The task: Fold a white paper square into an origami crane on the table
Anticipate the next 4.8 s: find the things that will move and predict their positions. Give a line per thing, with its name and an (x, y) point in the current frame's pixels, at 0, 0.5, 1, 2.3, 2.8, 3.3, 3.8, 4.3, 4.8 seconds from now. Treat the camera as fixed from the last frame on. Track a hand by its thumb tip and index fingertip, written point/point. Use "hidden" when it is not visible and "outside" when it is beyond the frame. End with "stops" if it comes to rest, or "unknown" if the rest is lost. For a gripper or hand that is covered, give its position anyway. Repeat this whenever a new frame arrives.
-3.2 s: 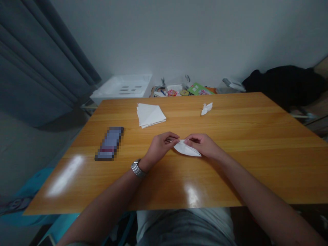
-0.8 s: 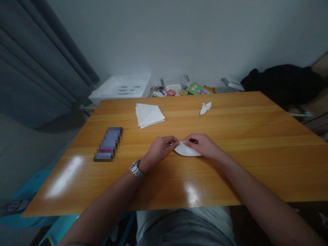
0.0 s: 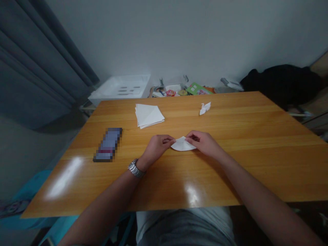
partly folded white origami paper: (183, 144) (181, 153) (177, 139) (181, 144) stops
left hand: (176, 141)/(176, 143) (180, 146)/(180, 147) (173, 137)/(170, 137) (180, 142)/(180, 140) (180, 143)/(180, 140) (182, 143)/(181, 140) (177, 141)/(178, 138) (180, 142)/(179, 139) (179, 139)/(178, 140)

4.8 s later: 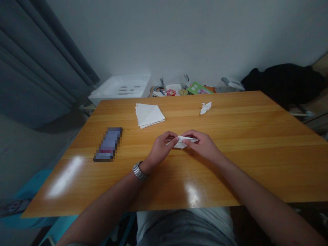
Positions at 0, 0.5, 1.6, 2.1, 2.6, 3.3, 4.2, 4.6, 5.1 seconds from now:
right hand: (183, 141)/(182, 137) (183, 141)/(182, 142) (185, 137)/(183, 139) (185, 138)/(183, 134) (186, 139)/(183, 135) (187, 136)/(185, 139) (186, 136)/(185, 141) (190, 131)/(189, 136) (193, 128)/(190, 131)

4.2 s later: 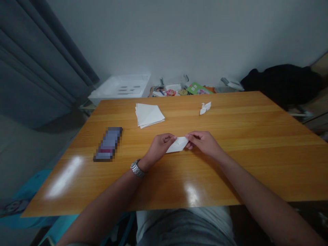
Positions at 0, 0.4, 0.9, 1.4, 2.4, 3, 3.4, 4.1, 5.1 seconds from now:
partly folded white origami paper: (178, 144) (181, 139) (182, 136) (179, 138) (183, 144) (184, 147) (182, 147) (179, 140) (180, 141)
left hand: (178, 137)/(176, 143) (177, 138)/(176, 141) (176, 137)/(175, 141) (172, 133)/(174, 140) (178, 146)/(179, 145) (177, 149)/(185, 151) (178, 148)/(182, 142) (176, 148)/(178, 143) (179, 147)/(178, 148)
right hand: (186, 136)/(185, 141) (189, 131)/(189, 136) (192, 128)/(190, 131) (185, 142)/(181, 137) (185, 142)/(183, 143) (185, 143)/(184, 143) (186, 152)/(184, 146) (184, 150)/(180, 147) (183, 149)/(182, 149)

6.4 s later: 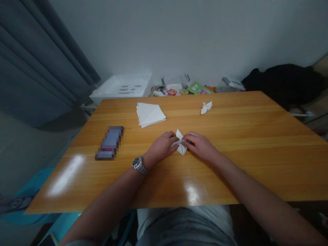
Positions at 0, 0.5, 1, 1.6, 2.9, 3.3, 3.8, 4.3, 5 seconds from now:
left hand: (179, 146)/(180, 143) (178, 140)/(176, 142) (175, 136)/(175, 134) (174, 134)/(172, 134) (180, 141)/(179, 138) (180, 138)/(179, 138) (182, 139)/(180, 139) (179, 137)/(177, 139) (181, 140)/(180, 142)
right hand: (183, 143)/(181, 143) (182, 141)/(184, 142) (182, 138)/(182, 133) (185, 143)/(186, 142) (185, 140)/(184, 138) (184, 139)/(184, 138) (183, 139)/(182, 136) (187, 139)/(184, 140) (186, 143)/(185, 143)

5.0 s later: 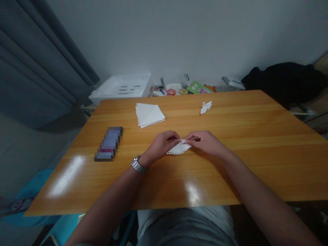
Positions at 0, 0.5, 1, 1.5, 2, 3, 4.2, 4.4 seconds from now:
partly folded white origami paper: (179, 148) (181, 149) (183, 143) (179, 132) (181, 134) (184, 141) stops
left hand: (181, 141)/(180, 143) (181, 144)/(179, 144) (177, 140)/(175, 142) (174, 134)/(172, 135) (184, 140)/(181, 134) (184, 142)/(183, 136) (181, 136)/(180, 139) (182, 137)/(181, 139)
right hand: (186, 143)/(185, 143) (186, 143)/(185, 145) (191, 139)/(190, 142) (191, 130)/(188, 134) (186, 134)/(184, 130) (186, 140)/(182, 137) (187, 136)/(185, 133) (187, 135)/(187, 133)

